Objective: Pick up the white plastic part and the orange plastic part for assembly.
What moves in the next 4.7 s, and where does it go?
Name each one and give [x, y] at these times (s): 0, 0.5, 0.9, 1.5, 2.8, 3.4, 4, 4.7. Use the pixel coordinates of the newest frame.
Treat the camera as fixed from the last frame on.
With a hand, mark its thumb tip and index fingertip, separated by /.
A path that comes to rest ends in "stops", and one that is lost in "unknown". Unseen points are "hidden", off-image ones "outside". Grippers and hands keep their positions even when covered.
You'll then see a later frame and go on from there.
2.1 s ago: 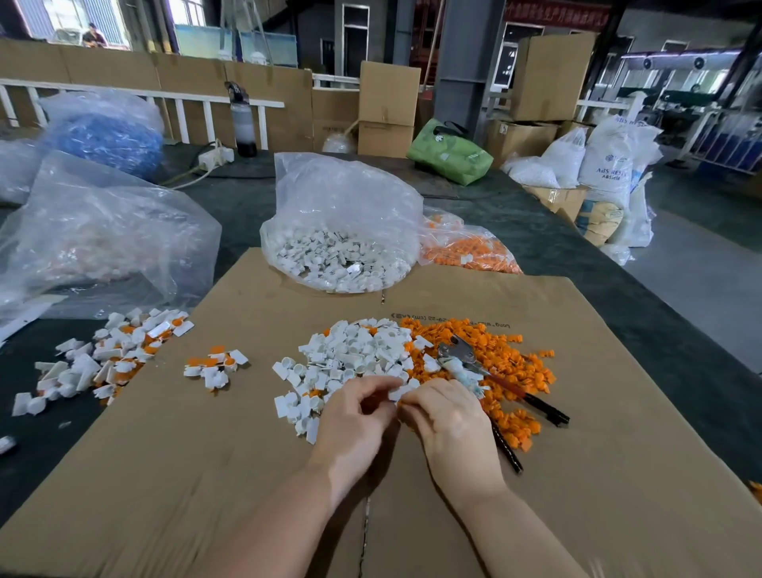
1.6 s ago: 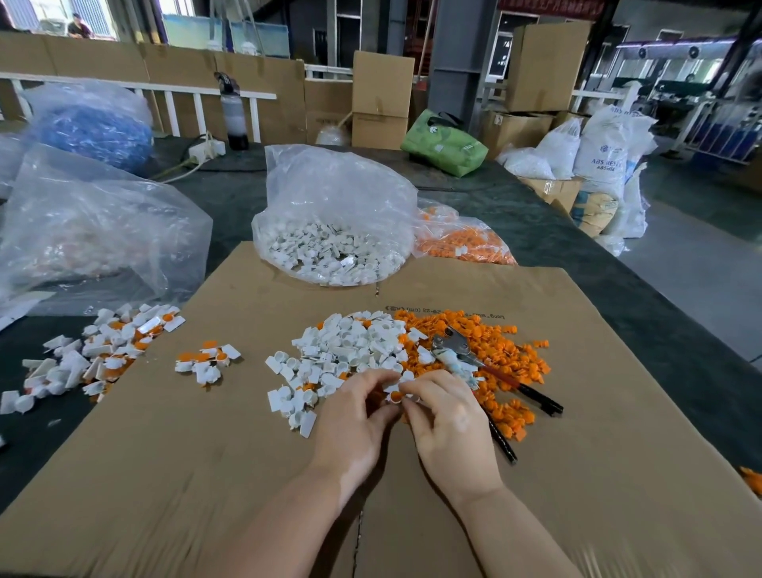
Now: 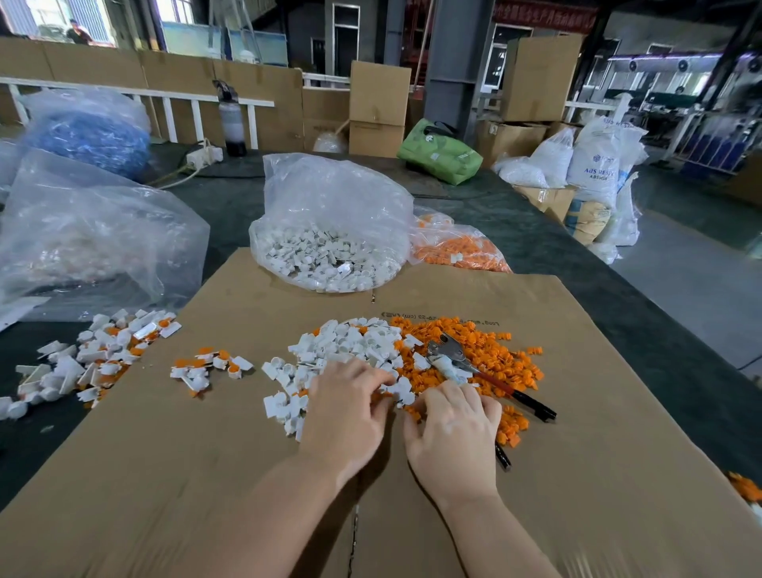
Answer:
small orange plastic part: hidden hidden hidden [409, 395] [400, 397] [398, 398] [400, 397] [395, 388]
left hand: [391, 385]/[396, 366] [414, 384]/[417, 365] [408, 395]/[408, 385] [396, 392]/[404, 389] [383, 392]/[394, 383] [381, 392]/[400, 381] [395, 393]/[397, 383] [389, 384]/[389, 373]
right hand: [410, 420]/[424, 419] [421, 403]/[433, 403] [417, 406]/[415, 399] [418, 402]/[412, 385] [398, 403]/[407, 413] [402, 404]/[398, 379] [404, 406]/[400, 378] [458, 376]/[487, 370]

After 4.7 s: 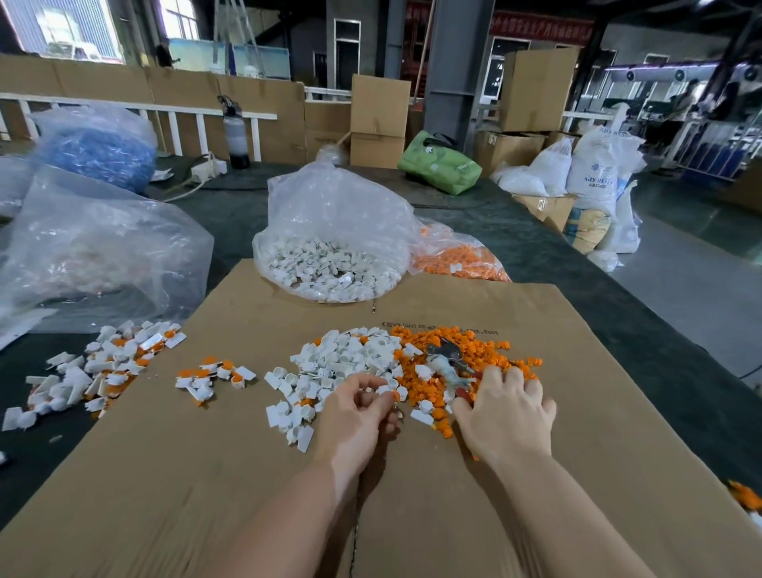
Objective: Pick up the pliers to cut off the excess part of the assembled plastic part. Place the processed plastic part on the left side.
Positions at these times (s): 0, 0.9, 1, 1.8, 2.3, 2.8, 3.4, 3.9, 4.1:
pliers with red and black handles: [461, 374] [403, 386] [403, 386] [457, 375] [464, 376] stops
small white plastic part: [385, 391] [353, 350] [354, 350] [383, 392] [392, 399] [392, 398] [390, 417] [392, 417] [394, 407]
small orange plastic part: [394, 397] hidden hidden [387, 404] [394, 408] [388, 410] [389, 412] stops
left hand: [388, 393]/[389, 382] [354, 354]/[352, 347] [354, 353]/[353, 347] [379, 389]/[384, 386] [393, 418]/[399, 388] [398, 413]/[403, 389] [399, 416]/[407, 395] [401, 417]/[407, 396] [401, 417]/[403, 389]
right hand: [456, 385]/[485, 379] [397, 387]/[416, 409] [395, 386]/[417, 406] [446, 387]/[483, 362] [405, 405]/[402, 411] [400, 409]/[397, 411] [400, 418]/[406, 425] [401, 419]/[407, 428] [415, 400]/[407, 402]

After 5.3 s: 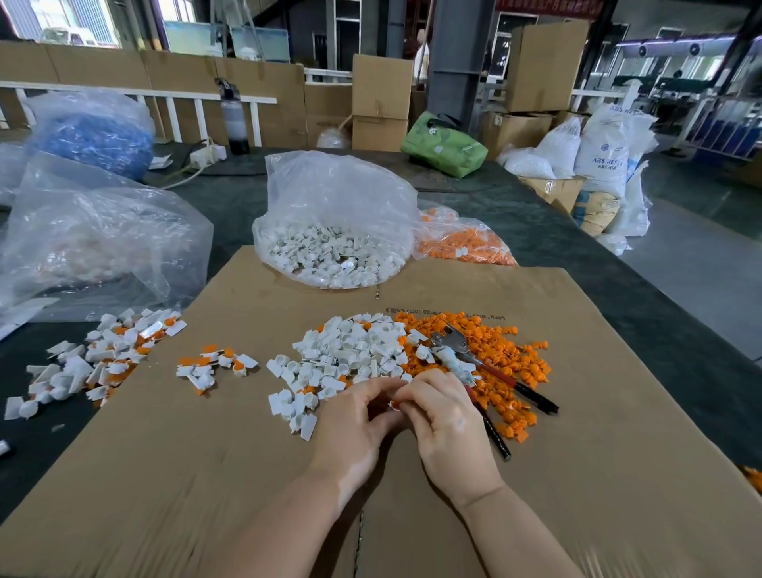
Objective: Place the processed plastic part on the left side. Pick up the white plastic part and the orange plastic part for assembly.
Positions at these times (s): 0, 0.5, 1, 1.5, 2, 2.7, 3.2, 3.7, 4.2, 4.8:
small white plastic part: [394, 404] [394, 402] [294, 350] hidden hidden hidden hidden hidden hidden hidden
small orange plastic part: [392, 408] [344, 374] [299, 343] hidden hidden hidden hidden hidden hidden hidden
small white plastic part: hidden hidden hidden hidden hidden [416, 399] [418, 405] [413, 400] [408, 407] [392, 383]
left hand: [405, 407]/[412, 381] [402, 408]/[411, 383] [307, 347]/[311, 338] [266, 349]/[262, 328] [413, 385]/[408, 364] [417, 385]/[422, 367] [428, 399]/[427, 379] [414, 403]/[425, 385] [406, 396]/[415, 398] [393, 379]/[397, 389]
right hand: [407, 398]/[396, 402] [404, 404]/[406, 406] [448, 392]/[445, 381] [422, 400]/[427, 383] [428, 405]/[422, 397] [425, 407]/[429, 400] [437, 391]/[435, 390] [432, 399]/[427, 381] [428, 395]/[424, 389] [413, 390]/[415, 393]

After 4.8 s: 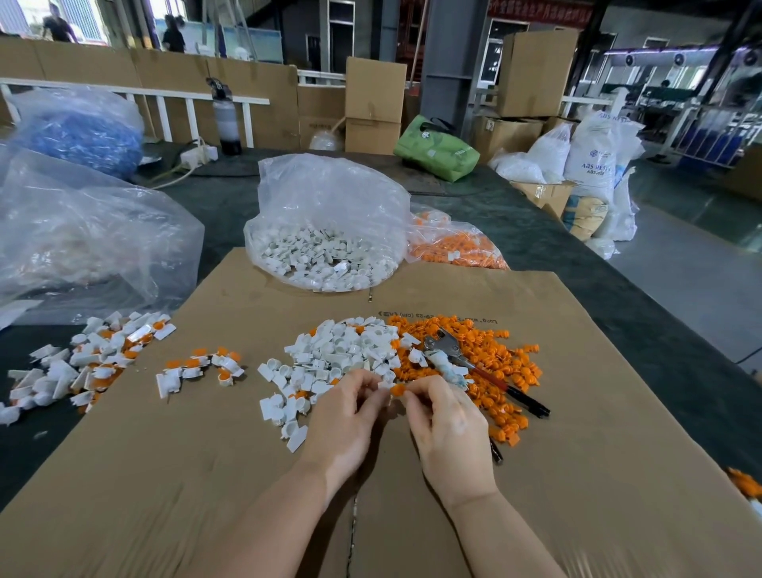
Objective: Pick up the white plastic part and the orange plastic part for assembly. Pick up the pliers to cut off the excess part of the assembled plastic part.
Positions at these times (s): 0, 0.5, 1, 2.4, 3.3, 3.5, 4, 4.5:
pliers with red and black handles: [464, 368] [464, 368] [464, 368] [464, 368] [455, 365] [453, 360] [407, 385] [404, 381]
small white plastic part: [385, 387] [386, 392] [391, 396] [382, 388] [386, 379] [381, 370] [361, 351] [358, 346]
small orange plastic part: [399, 390] [396, 399] [398, 403] [391, 395] [395, 385] [389, 376] hidden hidden
left hand: [386, 383]/[389, 393] [389, 392]/[388, 395] [391, 395]/[395, 403] [389, 389]/[388, 393] [389, 377]/[385, 385] [385, 372]/[381, 381] [359, 351]/[358, 357] [354, 343]/[354, 354]
right hand: [406, 395]/[408, 397] [400, 413]/[416, 421] [400, 407]/[413, 421] [396, 405]/[390, 386] [447, 379]/[476, 374] [453, 365]/[475, 363] [407, 384]/[408, 408] [402, 377]/[424, 405]

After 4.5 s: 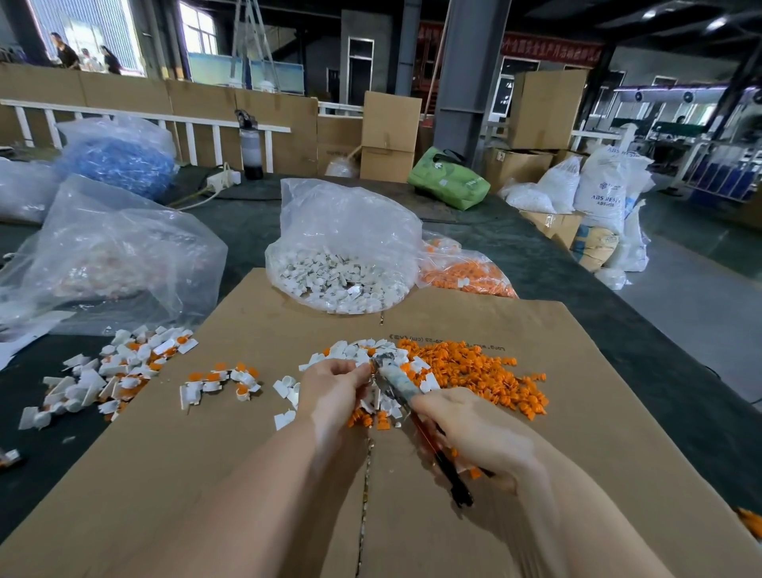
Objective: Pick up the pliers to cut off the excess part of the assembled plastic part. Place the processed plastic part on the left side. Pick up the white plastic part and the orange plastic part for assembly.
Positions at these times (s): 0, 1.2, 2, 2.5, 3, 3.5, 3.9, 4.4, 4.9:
pliers with red and black handles: [414, 403] [426, 396] [471, 394] stops
small white plastic part: [370, 367] [377, 379] [390, 409] [388, 413] [391, 411] [362, 394] [259, 382] [261, 408] [261, 408]
small orange plastic part: hidden hidden [393, 419] [388, 421] [392, 421] [366, 388] [263, 376] [269, 412] [269, 412]
left hand: [366, 365]/[366, 375] [373, 376]/[374, 386] [382, 412]/[397, 396] [395, 423]/[400, 399] [399, 423]/[398, 397] [371, 392]/[379, 384] [258, 375]/[264, 367] [378, 397]/[386, 381] [362, 402]/[374, 392]
right hand: [412, 399]/[433, 427] [410, 399]/[425, 400] [402, 420]/[397, 417] [397, 428]/[393, 420] [411, 411]/[404, 409] [428, 415]/[418, 406] [442, 422]/[433, 413] [412, 424]/[411, 419] [385, 437]/[381, 421]

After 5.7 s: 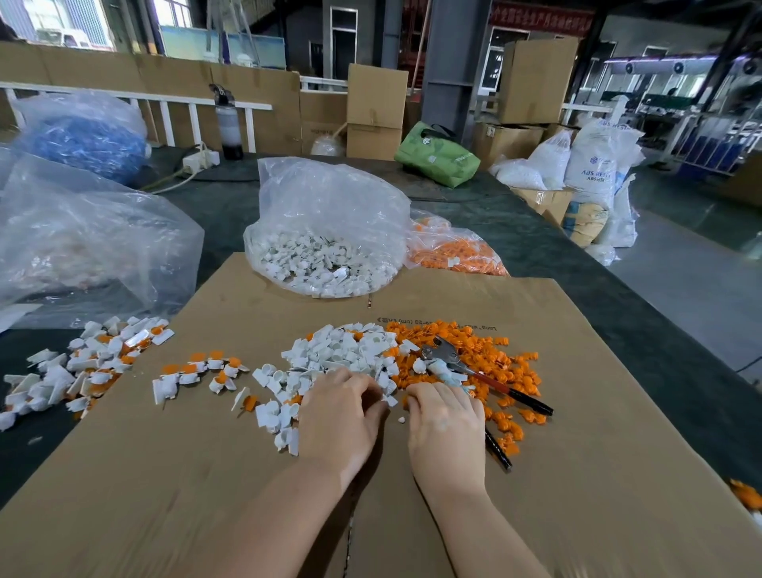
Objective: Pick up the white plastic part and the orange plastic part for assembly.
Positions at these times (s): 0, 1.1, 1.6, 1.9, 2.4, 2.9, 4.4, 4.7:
small orange plastic part: hidden [402, 393] [394, 396] [397, 405] [385, 397] stops
left hand: [391, 384]/[385, 377] [383, 390]/[386, 393] [377, 396]/[382, 385] [385, 399]/[393, 398] [372, 400]/[381, 378] [375, 405]/[389, 387] [379, 389]/[384, 382] [378, 391]/[383, 383]
right hand: [417, 414]/[410, 407] [413, 401]/[407, 385] [395, 406]/[408, 421] [400, 416]/[414, 428] [391, 407]/[397, 398] [390, 406]/[386, 387] [454, 384]/[480, 379] [452, 380]/[476, 374]

